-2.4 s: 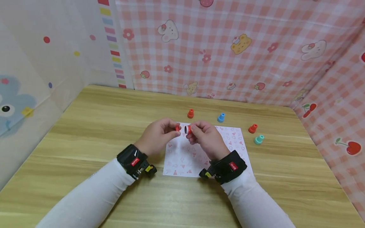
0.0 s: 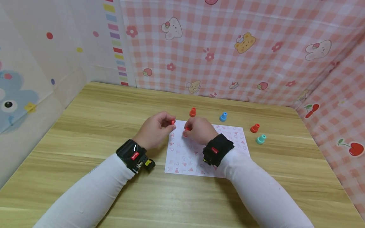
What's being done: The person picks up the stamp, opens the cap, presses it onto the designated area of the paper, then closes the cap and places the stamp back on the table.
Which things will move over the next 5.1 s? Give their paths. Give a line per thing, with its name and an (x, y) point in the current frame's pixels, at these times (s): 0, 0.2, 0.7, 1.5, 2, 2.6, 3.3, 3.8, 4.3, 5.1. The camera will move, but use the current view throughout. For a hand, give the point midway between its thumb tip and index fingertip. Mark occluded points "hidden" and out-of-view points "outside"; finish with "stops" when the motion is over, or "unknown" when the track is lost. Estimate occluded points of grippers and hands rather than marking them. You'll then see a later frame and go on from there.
red stamp: (187, 129) (186, 130) (186, 130) (184, 132) (184, 132) (184, 132) (184, 132) (194, 124) (190, 128) (186, 129)
red stamp cap: (173, 122) (173, 122) (173, 123) (174, 123) (174, 123) (174, 123) (174, 124) (175, 124) (181, 126) (183, 129)
left hand: (175, 124) (175, 124) (175, 124) (176, 124) (176, 124) (177, 124) (177, 125) (178, 125) (182, 127) (184, 130)
right hand: (184, 131) (183, 132) (183, 132) (183, 133) (183, 132) (183, 132) (183, 132) (190, 126) (190, 126) (186, 128)

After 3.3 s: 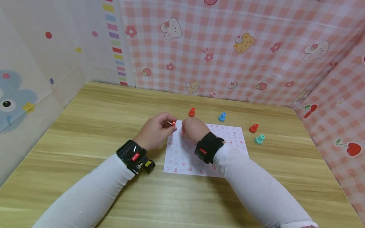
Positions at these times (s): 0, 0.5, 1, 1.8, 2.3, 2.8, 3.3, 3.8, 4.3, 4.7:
red stamp: (183, 132) (193, 124) (189, 128) (185, 130) (184, 131) (184, 132) (192, 130) (236, 116) (262, 117) (253, 117)
red stamp cap: (173, 124) (174, 124) (180, 126) (182, 129) (181, 131) (181, 132) hidden hidden hidden hidden
left hand: (176, 125) (177, 125) (181, 127) (183, 130) (183, 131) (183, 133) (187, 133) (183, 130) (182, 132) (181, 132)
right hand: (182, 132) (189, 126) (189, 126) (186, 129) (186, 130) (185, 131) (193, 129) (234, 114) (259, 114) (251, 114)

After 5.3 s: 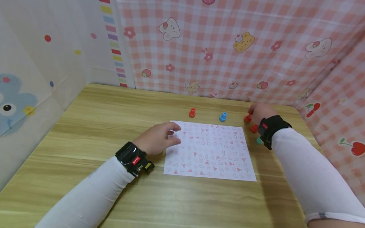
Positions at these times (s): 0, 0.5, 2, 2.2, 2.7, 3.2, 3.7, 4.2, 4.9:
orange-red stamp: (192, 113) (192, 113) (192, 113) (192, 113) (190, 113) (191, 114) (189, 113) (185, 114) (178, 120)
left hand: (181, 134) (180, 133) (175, 126) (175, 126) (175, 125) (175, 125) (174, 126) (174, 125) (176, 123)
right hand: (247, 116) (244, 117) (200, 106) (195, 108) (189, 110) (190, 111) (189, 111) (186, 111) (182, 117)

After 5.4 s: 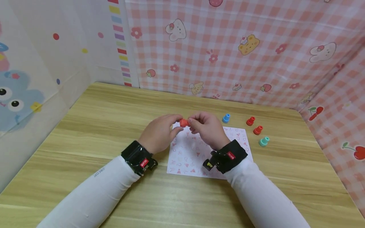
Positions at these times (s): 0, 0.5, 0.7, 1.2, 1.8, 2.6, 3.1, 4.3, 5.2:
orange-red stamp: (184, 123) (187, 126) (188, 127) (188, 129) (188, 130) (189, 130) (188, 129) (188, 130) (198, 124)
left hand: (183, 123) (187, 127) (188, 128) (188, 130) (188, 131) (187, 132) (188, 132) (187, 132) (177, 122)
right hand: (187, 120) (187, 127) (188, 128) (188, 130) (188, 130) (188, 130) (188, 131) (188, 131) (197, 121)

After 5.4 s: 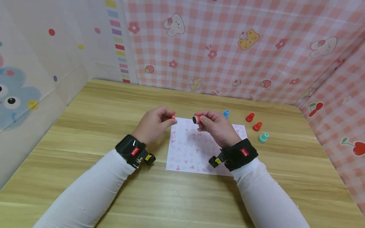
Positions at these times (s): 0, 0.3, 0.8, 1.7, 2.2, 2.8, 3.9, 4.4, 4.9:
orange-red stamp: (197, 120) (195, 119) (191, 122) (187, 134) (186, 135) (187, 136) (187, 136) (186, 136) (192, 126)
right hand: (195, 116) (195, 116) (190, 119) (184, 133) (183, 134) (184, 135) (184, 134) (184, 135) (191, 124)

